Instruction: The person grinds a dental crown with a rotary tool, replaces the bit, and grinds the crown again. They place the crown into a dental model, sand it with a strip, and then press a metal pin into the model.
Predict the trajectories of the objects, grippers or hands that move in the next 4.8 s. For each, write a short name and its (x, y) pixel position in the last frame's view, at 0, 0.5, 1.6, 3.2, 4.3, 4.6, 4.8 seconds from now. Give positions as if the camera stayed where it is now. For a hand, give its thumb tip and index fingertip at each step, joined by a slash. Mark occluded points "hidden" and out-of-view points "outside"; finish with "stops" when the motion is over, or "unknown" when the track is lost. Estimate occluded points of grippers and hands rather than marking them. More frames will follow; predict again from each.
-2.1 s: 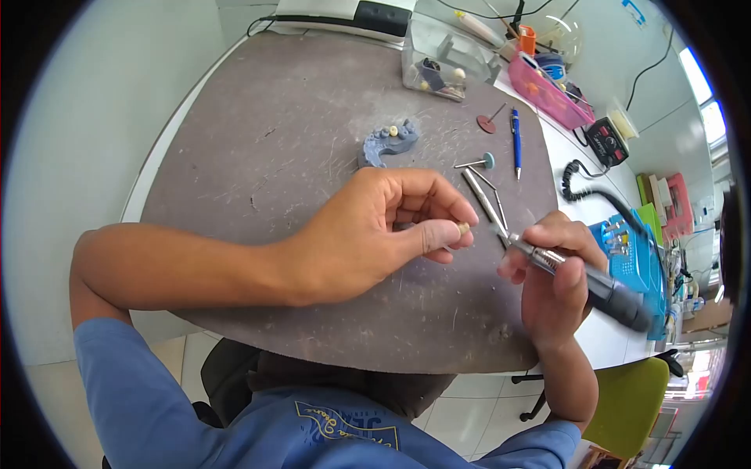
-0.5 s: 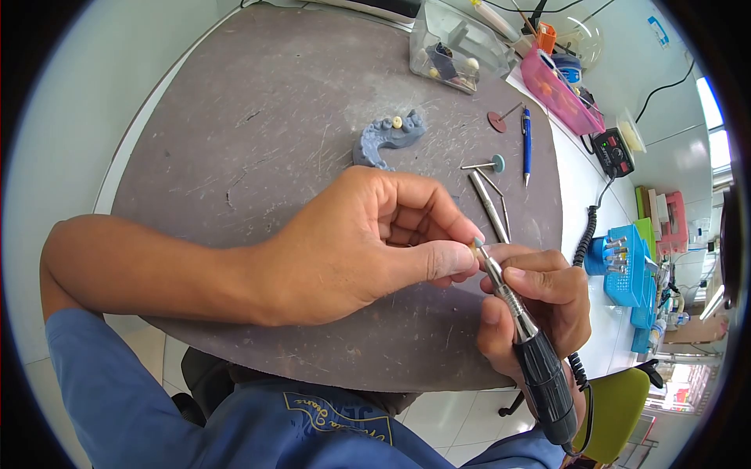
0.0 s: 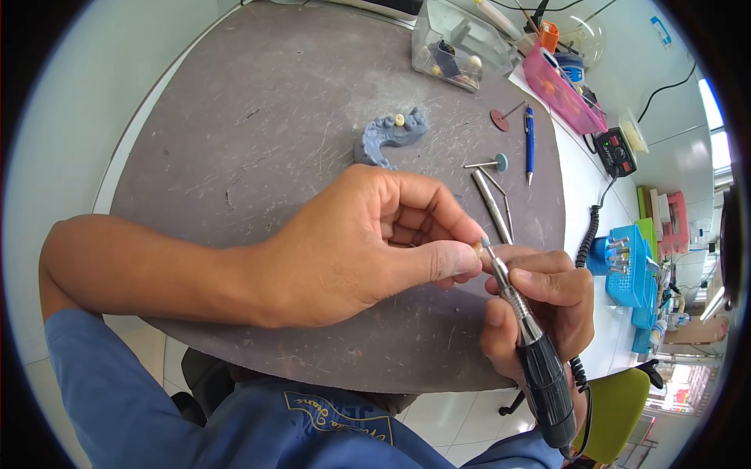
small ivory dental crown: (479, 250) hidden (478, 250) hidden (475, 243) (471, 236) (469, 243)
black and silver rotary handpiece: (534, 352) (533, 351) (536, 354) (538, 353) (555, 354) stops
grinding bit with small green tip: (487, 245) (481, 246) (487, 247) (484, 250) (512, 248) stops
right hand: (473, 301)/(518, 272) (471, 302)/(512, 273) (475, 304)/(516, 273) (470, 308)/(513, 275) (494, 313)/(538, 277) stops

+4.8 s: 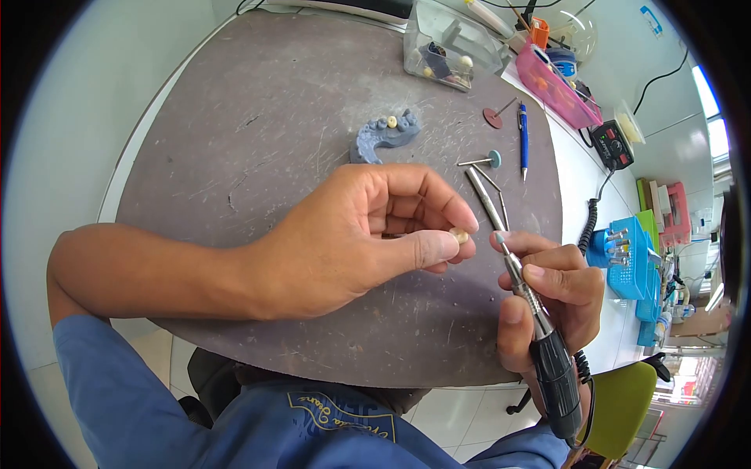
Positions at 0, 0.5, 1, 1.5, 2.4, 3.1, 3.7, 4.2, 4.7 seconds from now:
small ivory dental crown: (460, 236) (460, 239) (462, 241) (466, 241) (463, 249) (462, 250) (463, 249) (463, 251) hidden
black and silver rotary handpiece: (547, 346) (529, 361) (534, 356) (540, 344) (533, 341) stops
grinding bit with small green tip: (501, 240) (474, 266) (480, 257) (483, 245) (473, 246) stops
left hand: (458, 237)/(464, 228) (457, 246)/(472, 234) (455, 252)/(459, 231) (459, 248)/(471, 234) (457, 257)/(467, 242) stops
right hand: (490, 302)/(533, 267) (470, 334)/(508, 288) (474, 313)/(512, 281) (483, 299)/(518, 268) (470, 300)/(505, 271) stops

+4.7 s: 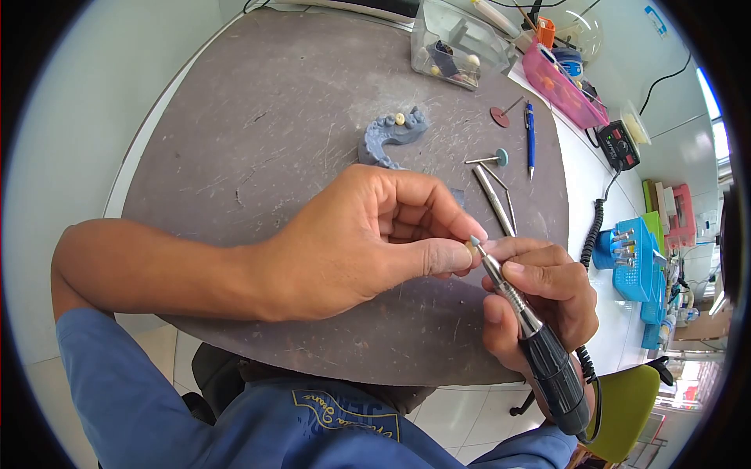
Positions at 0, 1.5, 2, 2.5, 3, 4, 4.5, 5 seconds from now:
black and silver rotary handpiece: (536, 337) (539, 339) (539, 340) (541, 341) (540, 338) (595, 317) (594, 188) (554, 193)
grinding bit with small green tip: (476, 244) (480, 245) (479, 247) (481, 249) (479, 247) (529, 222) (575, 276) (556, 277)
right hand: (471, 298)/(506, 268) (475, 303)/(511, 269) (472, 303)/(507, 272) (476, 307)/(512, 274) (475, 302)/(511, 271) (549, 266)/(559, 241) (581, 188)/(582, 177) (543, 200)/(564, 189)

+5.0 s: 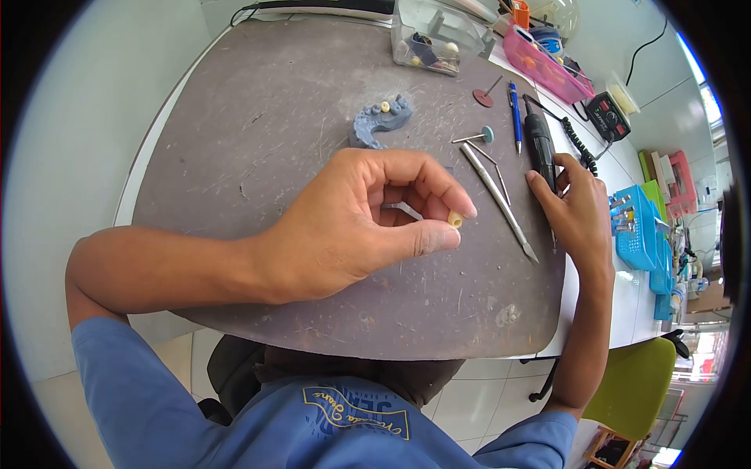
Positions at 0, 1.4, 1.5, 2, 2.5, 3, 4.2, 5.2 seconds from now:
small ivory dental crown: (454, 219) (427, 219) stops
black and silver rotary handpiece: (543, 164) (601, 243) (646, 333) (602, 412) (576, 362) (521, 371) (473, 361) (469, 362)
grinding bit with small green tip: (555, 246) (658, 365) (664, 375) (684, 323) (624, 194) hidden (537, 192) (537, 192)
thin metal bur: (502, 184) (502, 184) (502, 184) (502, 184) (502, 184) (502, 184) (572, 325) (564, 344)
left hand: (450, 241)/(461, 217) (432, 251)/(471, 222) (445, 301)/(500, 277) (549, 425)/(588, 372) (552, 404)/(573, 361) (511, 411)/(527, 376) (465, 408)/(484, 363) (462, 402)/(481, 358)
right hand: (533, 171)/(554, 161) (594, 248)/(604, 231) (636, 329)/(669, 316) (581, 462)/(604, 402) (588, 377)/(602, 337) (553, 174)/(550, 175) (579, 356)/(594, 283) (575, 360)/(595, 319)

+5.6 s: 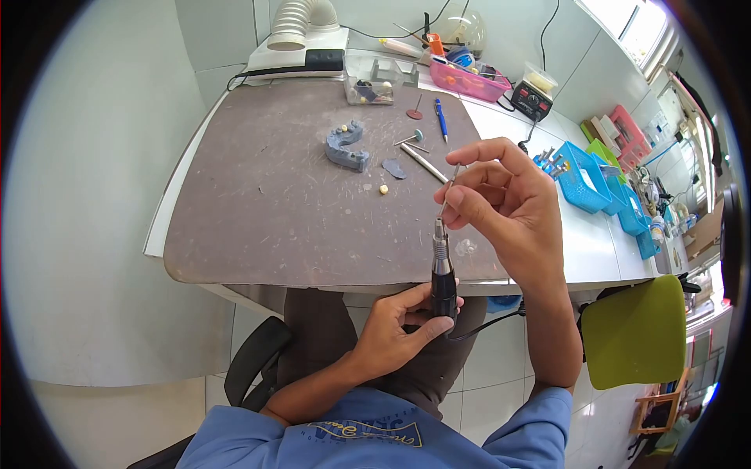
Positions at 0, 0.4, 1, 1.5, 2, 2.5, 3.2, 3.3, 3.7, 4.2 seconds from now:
black and silver rotary handpiece: (444, 281) (447, 280) (449, 282) (444, 282) (438, 273) (430, 264) (394, 308) (402, 320) (431, 269) (485, 167)
thin metal bur: (449, 190) (445, 182) (429, 201) (416, 202) (407, 198) (394, 195) (325, 358) (349, 386) (346, 363) (397, 212)
left hand: (451, 318)/(453, 279) (453, 319)/(455, 283) (454, 324)/(461, 291) (454, 320)/(462, 290) (450, 312)/(458, 289) (448, 309)/(456, 284) (428, 286)/(439, 251) (426, 307)/(447, 265) (411, 259)/(435, 218) (392, 184)/(404, 158)
right hand: (455, 187)/(452, 159) (452, 186)/(443, 164) (431, 193)/(423, 190) (417, 197)/(412, 191) (439, 239)/(466, 250) (420, 273)/(457, 277) (460, 373)/(334, 366) (433, 320)/(333, 354) (388, 320)/(368, 324) (434, 177)/(415, 192)

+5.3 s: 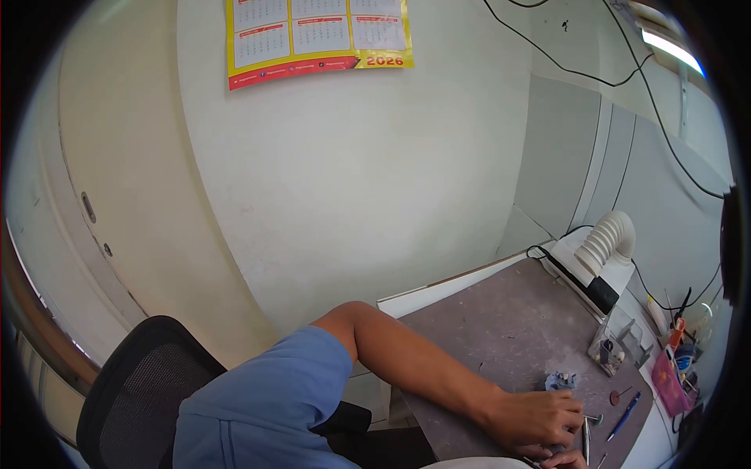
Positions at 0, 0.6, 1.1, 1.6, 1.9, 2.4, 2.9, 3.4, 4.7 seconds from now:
black and silver rotary handpiece: hidden outside (558, 468) (571, 461) (587, 465) outside outside outside outside
thin metal bur: hidden (529, 461) (551, 455) (565, 453) hidden hidden hidden hidden (572, 446)
left hand: (541, 455)/(553, 442) (521, 451)/(527, 440) (529, 439)/(535, 434) (536, 442)/(549, 437) (540, 447)/(549, 441) (544, 455)/(550, 452) (539, 458)/(548, 453) (563, 441)/(570, 439) (568, 429)/(575, 429)
right hand: (552, 468)/(546, 462) outside/(546, 463) (568, 464)/(561, 458) (588, 460)/(581, 450) (601, 451)/(593, 456) (597, 454)/(591, 454) (594, 455)/(587, 457) (596, 456)/(592, 459) (562, 464)/(579, 458)

